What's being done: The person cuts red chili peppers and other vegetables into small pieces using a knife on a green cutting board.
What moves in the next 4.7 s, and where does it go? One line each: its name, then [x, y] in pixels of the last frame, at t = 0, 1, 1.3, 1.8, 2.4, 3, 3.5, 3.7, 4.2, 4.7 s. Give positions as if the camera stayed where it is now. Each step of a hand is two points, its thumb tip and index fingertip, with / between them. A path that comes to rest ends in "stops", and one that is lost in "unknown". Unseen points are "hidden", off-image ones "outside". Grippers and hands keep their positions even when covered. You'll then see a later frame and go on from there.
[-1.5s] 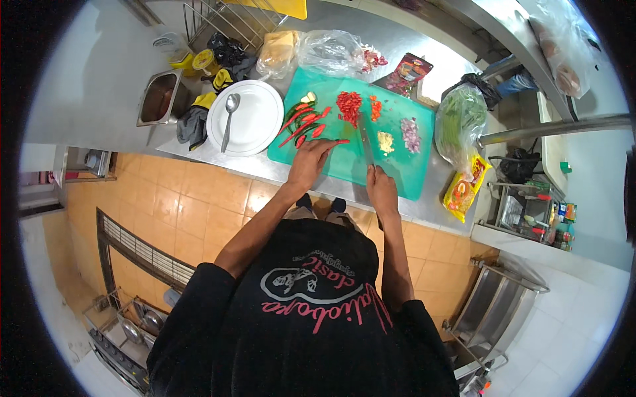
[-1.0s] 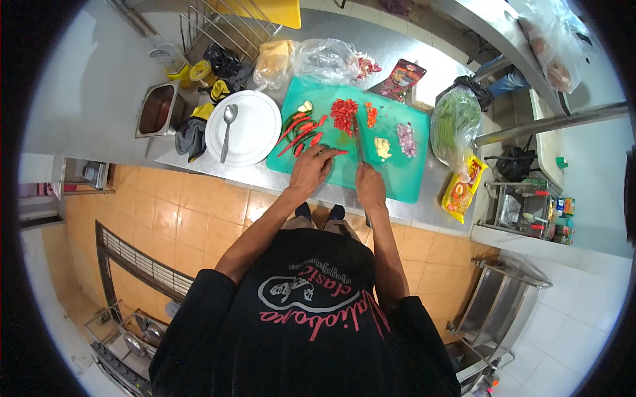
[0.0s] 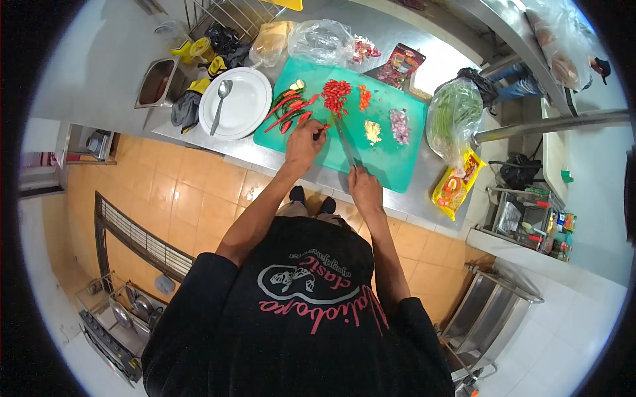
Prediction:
kitchen knife: [350, 153] [358, 137] [353, 149] [344, 154] [344, 157] [341, 149] [340, 147] [343, 154] stops
long red chili pepper: [317, 137] [319, 131] [320, 143] stops
right hand: [352, 168]/[356, 174] [361, 152]/[365, 157] [358, 163]/[362, 171] [348, 166]/[352, 174] [346, 168]/[350, 176] [342, 159]/[346, 167] [342, 157]/[345, 167] [345, 167]/[347, 176] stops

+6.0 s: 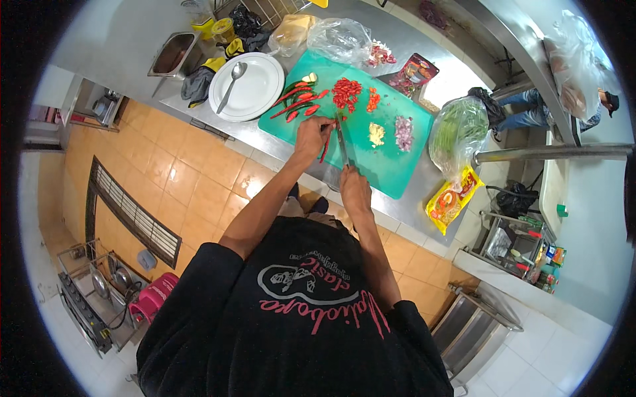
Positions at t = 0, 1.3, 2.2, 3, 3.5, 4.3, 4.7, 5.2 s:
kitchen knife: [344, 154] [344, 153] [340, 139] [350, 148] [345, 154] stops

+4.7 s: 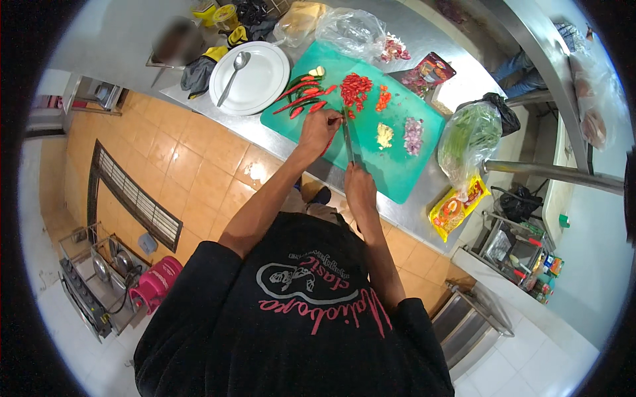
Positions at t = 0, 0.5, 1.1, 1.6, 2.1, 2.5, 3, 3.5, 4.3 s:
long red chili pepper: [332, 135] [333, 133] [333, 130] [333, 129] [328, 127] stops

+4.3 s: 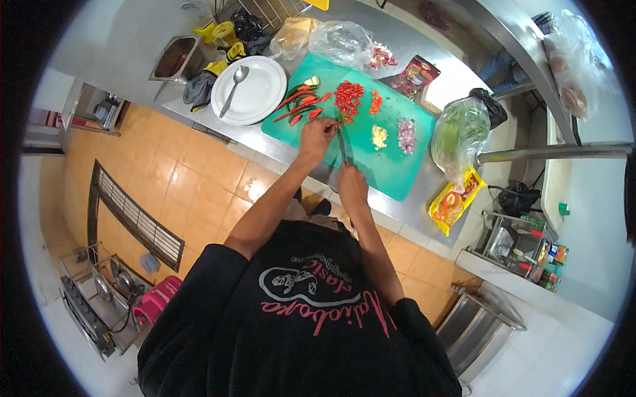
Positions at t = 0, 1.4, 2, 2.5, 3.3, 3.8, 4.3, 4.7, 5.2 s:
kitchen knife: [343, 153] [344, 155] [342, 151] [341, 149] [350, 144] [342, 162] [344, 162] [344, 153] [357, 146]
right hand: [343, 164]/[345, 173] [344, 166]/[346, 176] [342, 162]/[344, 171] [340, 161]/[342, 169] [350, 158]/[351, 168] [344, 174]/[348, 181] [345, 172]/[347, 180] [346, 166]/[348, 175] [355, 160]/[360, 164]

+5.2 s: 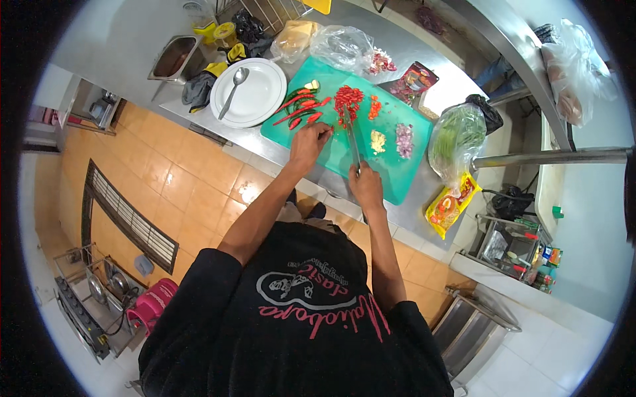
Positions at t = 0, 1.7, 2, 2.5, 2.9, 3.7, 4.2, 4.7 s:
kitchen knife: [355, 150] [341, 155] [340, 148] [342, 159] [342, 162] [340, 158] [346, 149] [343, 159]
right hand: [353, 164]/[358, 168] [343, 167]/[348, 173] [342, 161]/[345, 166] [343, 168]/[345, 173] [344, 174]/[347, 178] [342, 173]/[346, 177] [347, 161]/[351, 166] [345, 170]/[349, 175]

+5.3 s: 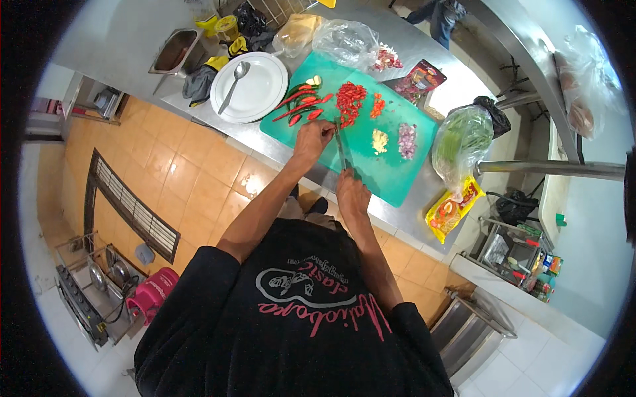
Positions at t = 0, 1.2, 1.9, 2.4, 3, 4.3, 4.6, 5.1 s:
kitchen knife: [342, 158] [340, 149] [348, 144] [342, 154] [338, 151] [339, 149] [345, 154] [352, 154]

